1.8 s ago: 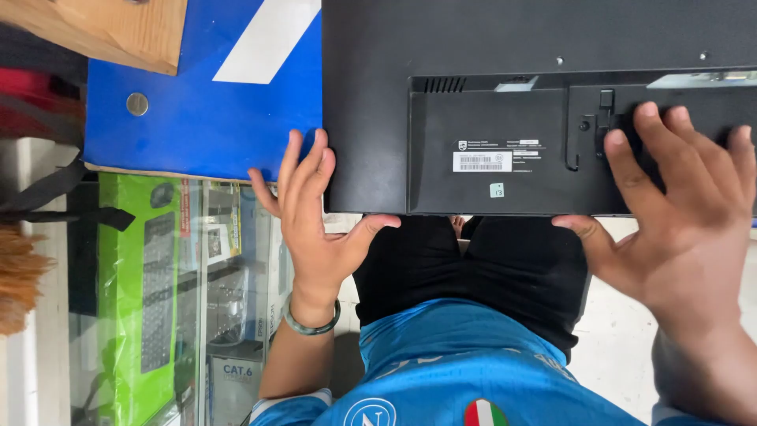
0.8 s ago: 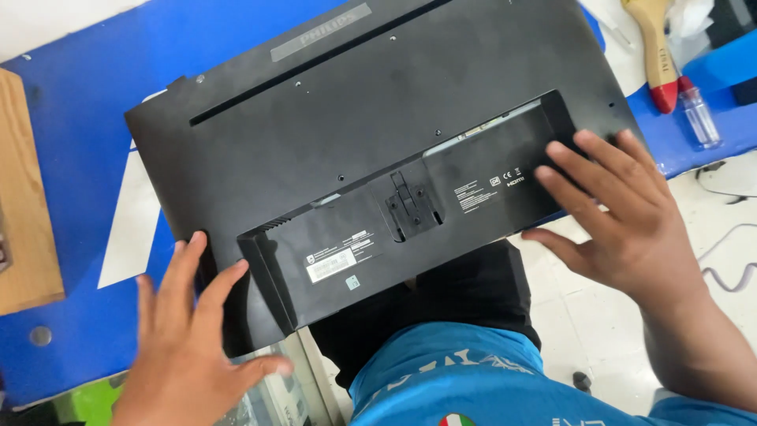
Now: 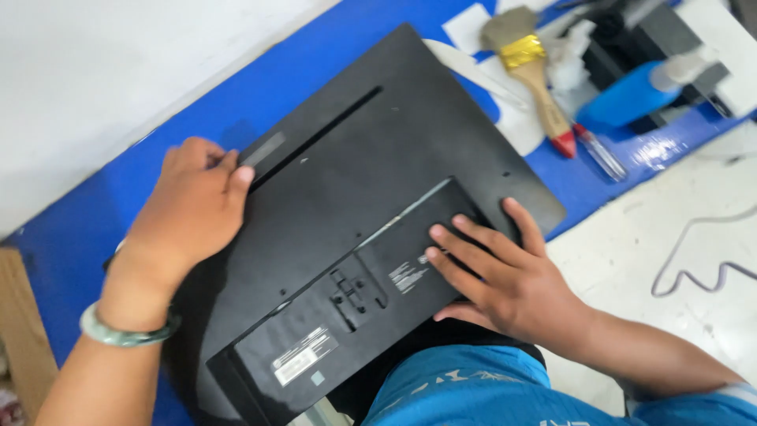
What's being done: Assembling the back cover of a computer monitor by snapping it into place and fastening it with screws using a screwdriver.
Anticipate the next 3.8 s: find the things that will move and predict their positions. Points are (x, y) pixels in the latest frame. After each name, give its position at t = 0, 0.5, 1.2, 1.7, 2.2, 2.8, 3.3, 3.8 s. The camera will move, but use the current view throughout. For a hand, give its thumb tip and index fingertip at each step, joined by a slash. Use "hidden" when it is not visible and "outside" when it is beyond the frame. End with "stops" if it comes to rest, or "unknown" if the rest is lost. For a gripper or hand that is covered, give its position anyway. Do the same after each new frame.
black Philips computer monitor: (337, 231) (310, 233) (409, 208) (421, 194) (459, 155) (453, 157) (449, 162) (447, 164)
left hand: (243, 171)/(233, 160) (244, 172)/(224, 174) (547, 209)/(548, 171) (479, 261)/(560, 172) (533, 190)/(558, 175) (522, 234)/(554, 175) (506, 269)/(552, 180) (503, 261)/(555, 177)
right hand: (431, 317)/(431, 252) (572, 252)/(591, 233) (603, 173)/(627, 148) (564, 227)/(572, 205) (570, 215)/(570, 210) (576, 212)/(575, 205) (585, 208)/(587, 201) (584, 212)/(583, 207)

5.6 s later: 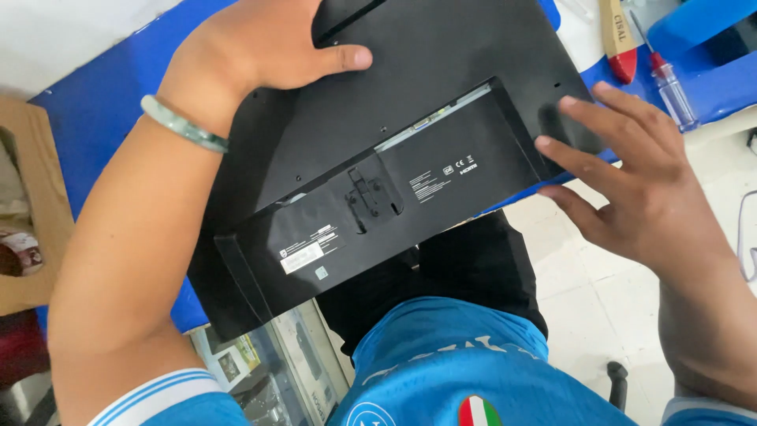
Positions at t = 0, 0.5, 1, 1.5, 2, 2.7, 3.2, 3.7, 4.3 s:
black Philips computer monitor: (343, 130) (350, 124) (250, 199) (187, 231) (193, 231) (180, 227) (181, 223) (188, 222) (189, 234)
right hand: (552, 192)/(547, 139) (545, 165)/(542, 124) (302, 323)/(273, 296) (252, 322)/(204, 312) (254, 315)/(221, 297) (231, 334)/(214, 306) (242, 320)/(223, 307) (252, 319)/(231, 304) (255, 322)/(234, 294)

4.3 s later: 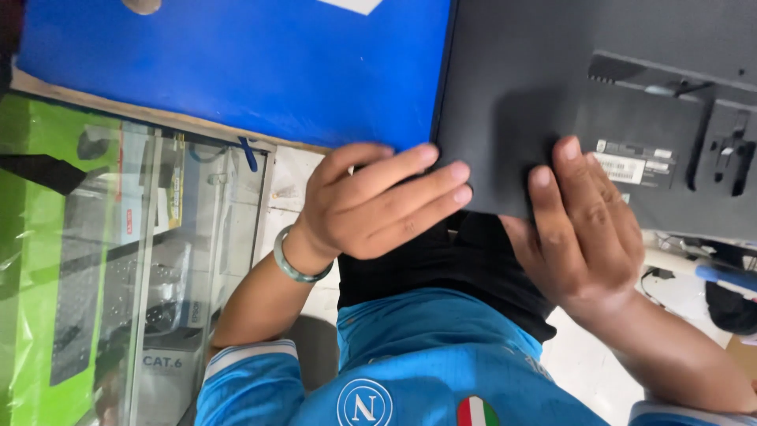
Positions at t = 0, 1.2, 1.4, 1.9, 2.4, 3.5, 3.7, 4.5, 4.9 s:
black Philips computer monitor: (686, 47) (709, 102) (697, 105) (662, 100) (721, 116) outside outside (750, 95) (708, 77)
left hand: (439, 195)/(467, 187) (447, 198)/(439, 183) (444, 200)/(437, 179) (427, 193)/(445, 189) (439, 201)/(448, 193) (543, 235)/(582, 177) (526, 235)/(562, 184) (450, 203)/(461, 154) (456, 168)/(478, 173)
right hand: (494, 220)/(538, 173) (479, 217)/(554, 192) (463, 225)/(494, 184) (455, 227)/(479, 179) (475, 236)/(540, 195) (564, 226)/(572, 184) (558, 230)/(569, 191) (517, 223)/(547, 188) (515, 223)/(545, 183)

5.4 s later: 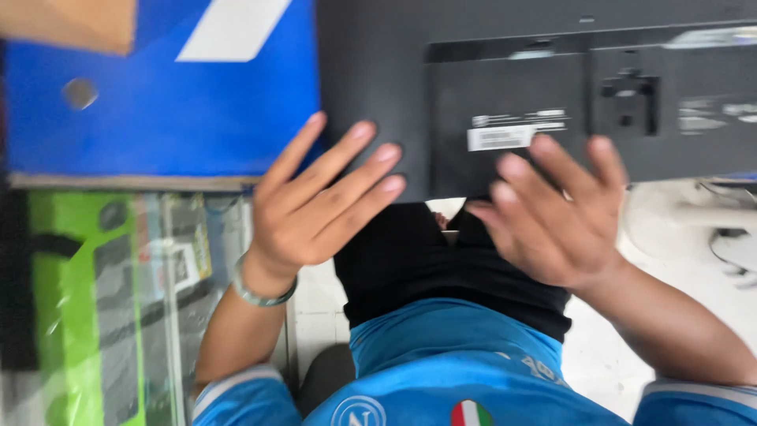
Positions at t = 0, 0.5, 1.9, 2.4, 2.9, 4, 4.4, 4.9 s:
black Philips computer monitor: (615, 24) (649, 12) (648, 27) (631, 40) (638, 34) (655, 32) (654, 31) (673, 32)
left hand: (389, 183)/(402, 179) (383, 187)/(398, 180) (541, 180)/(573, 159) (492, 178)/(511, 168) (514, 200)/(558, 202) (706, 295)/(727, 280) (468, 198)/(462, 193) (477, 212)/(493, 203)
right hand: (480, 211)/(507, 184) (626, 191)/(704, 136) outside outside/(717, 195) outside/(734, 213) (730, 220)/(737, 206) (581, 214)/(622, 188) (543, 225)/(558, 192)

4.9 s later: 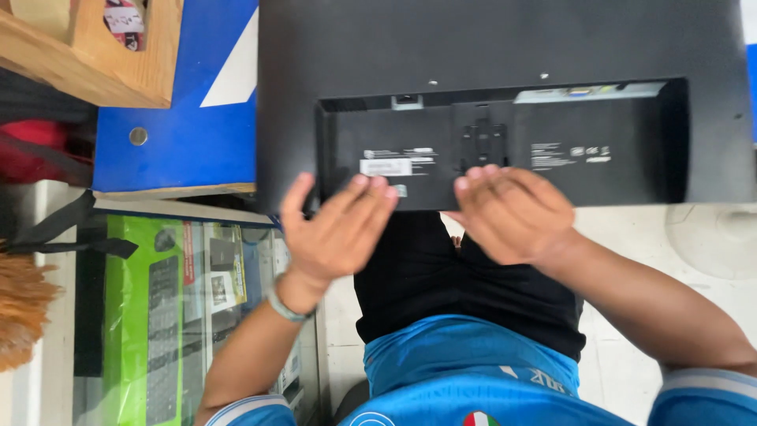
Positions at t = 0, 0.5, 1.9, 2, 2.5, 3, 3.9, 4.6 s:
black Philips computer monitor: (497, 59) (500, 78) (564, 102) (600, 103) (621, 108) (613, 112) (606, 99) (597, 124)
left hand: (384, 202)/(398, 195) (295, 236)/(258, 201) (527, 337)/(557, 323) (434, 287)/(440, 272) (476, 281)/(482, 238) (482, 275)/(483, 236) (443, 260)/(474, 254) (434, 226)/(438, 224)
right hand: (451, 214)/(459, 186) (479, 224)/(497, 189) (645, 308)/(636, 280) (708, 322)/(714, 292) (711, 294)/(744, 260) (530, 286)/(564, 252) (563, 258)/(549, 239) outside/(753, 329)

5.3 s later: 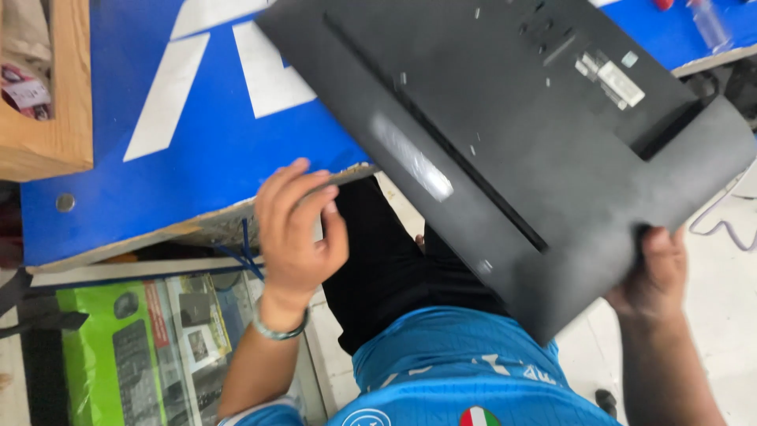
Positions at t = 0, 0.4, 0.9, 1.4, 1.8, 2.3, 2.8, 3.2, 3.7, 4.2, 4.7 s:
black Philips computer monitor: (509, 95) (480, 65) (416, 18) (401, 24) (412, 17) (432, 25) (435, 16) outside outside outside (418, 5)
left hand: (323, 197)/(328, 184) (347, 220)/(312, 149) (379, 166)/(338, 101) (208, 99)/(161, 62) (285, 170)/(217, 134) (407, 163)/(379, 91) (423, 162)/(396, 106) (389, 95)/(409, 80) (419, 127)/(433, 99) (244, 143)/(252, 143) (290, 171)/(295, 167)
right hand: (656, 229)/(651, 184) (692, 123)/(657, 95) outside/(659, 5) (575, 20)/(619, 32) (532, 150)/(575, 54) (455, 162)/(482, 83) (466, 155)/(486, 92) (499, 135)/(517, 53) (431, 146)/(449, 102) (444, 164)/(449, 103) (332, 153)/(320, 148)

